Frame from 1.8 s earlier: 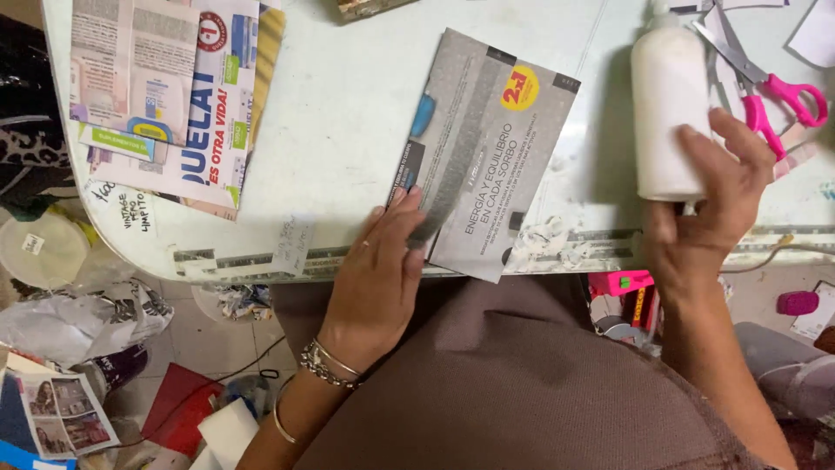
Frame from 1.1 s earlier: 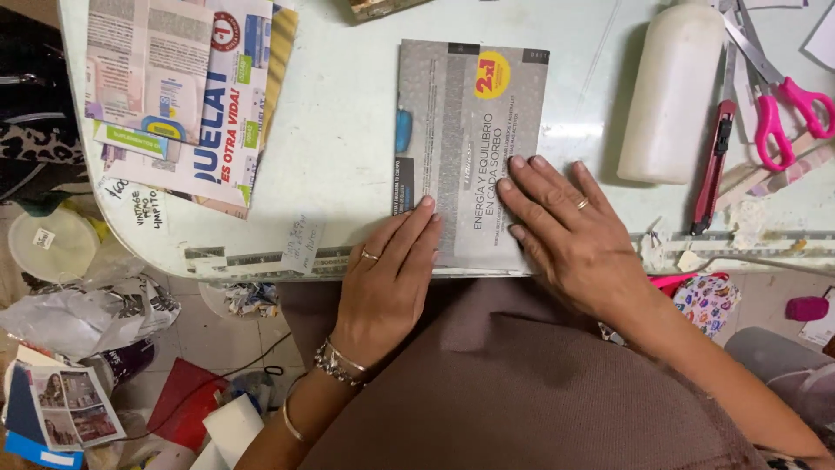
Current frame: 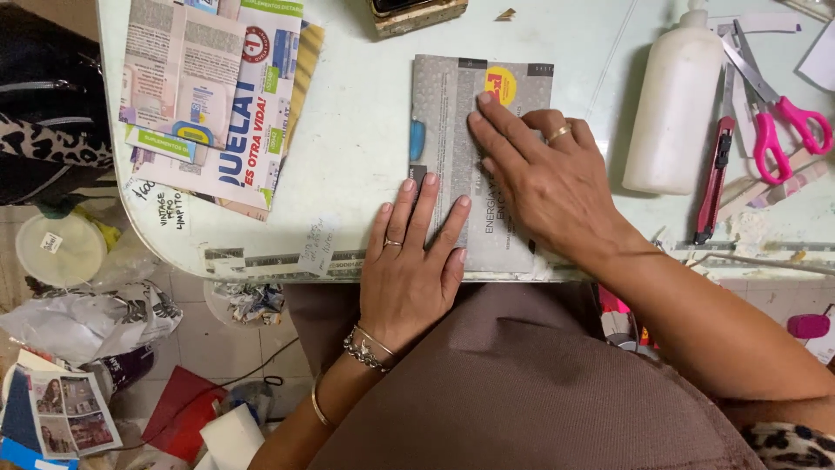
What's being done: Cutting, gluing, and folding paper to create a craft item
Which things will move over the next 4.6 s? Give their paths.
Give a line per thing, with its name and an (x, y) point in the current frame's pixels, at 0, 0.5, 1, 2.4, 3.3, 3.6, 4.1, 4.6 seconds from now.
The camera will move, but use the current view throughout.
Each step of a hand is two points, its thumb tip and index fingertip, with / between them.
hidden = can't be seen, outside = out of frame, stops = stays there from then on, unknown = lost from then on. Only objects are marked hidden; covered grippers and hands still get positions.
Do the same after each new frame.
folded gray printed paper: (480, 164) (479, 165) (477, 172) (483, 178) (491, 179) (490, 189) stops
left hand: (464, 246)/(467, 196) (467, 249)/(462, 196) (464, 194)/(444, 95) (480, 246)/(441, 128) (492, 149)/(486, 80) (449, 59)/(440, 23) outside outside
right hand: (486, 162)/(475, 113) (494, 96)/(497, 48) (495, 116)/(498, 107) (522, 258)/(537, 251) (478, 299)/(473, 285) (542, 270)/(553, 274) outside/(651, 48) outside/(565, 43)

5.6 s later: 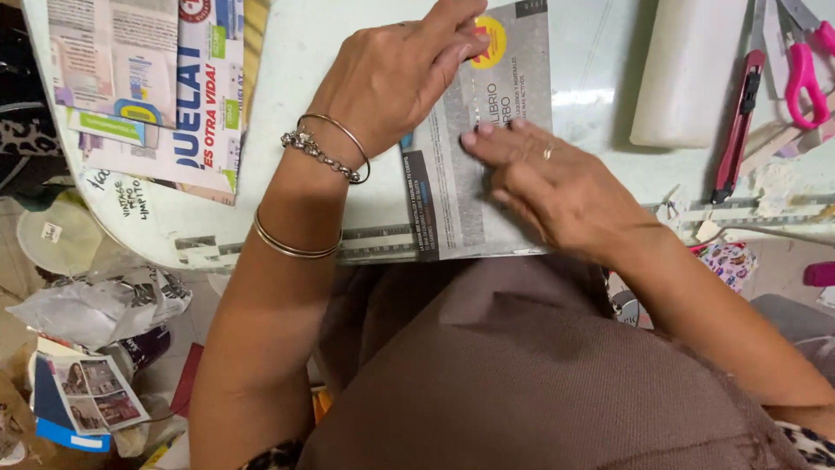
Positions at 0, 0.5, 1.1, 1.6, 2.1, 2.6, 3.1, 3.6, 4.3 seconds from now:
left hand: (471, 53)/(478, 9) (478, 56)/(494, 19) (472, 258)/(485, 239) (475, 262)/(481, 246) (469, 256)/(470, 255) (478, 261)/(476, 246) (501, 182)/(481, 104) (487, 166)/(479, 123) (464, 263)/(460, 254)
right hand: (496, 188)/(481, 166) (502, 330)/(514, 316) (525, 253)/(522, 238) (493, 250)/(480, 221) (492, 254)/(487, 247) (486, 254)/(479, 246) (484, 254)/(475, 247) (481, 257)/(477, 249) (648, 23)/outside

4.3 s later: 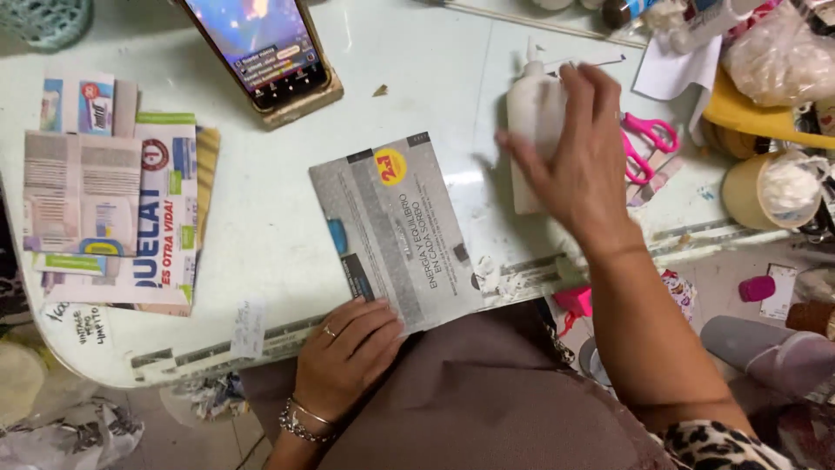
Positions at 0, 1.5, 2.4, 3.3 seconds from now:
white glue bottle: (535, 136) (469, 151) (462, 154) (539, 128)
left hand: (404, 332)/(398, 325) (482, 186)/(462, 131) (447, 194)/(430, 166) (541, 181)/(485, 116)
right hand: (500, 136)/(566, 70) (508, 119)/(514, 109) (494, 199)/(496, 177) (645, 216)/(672, 177)

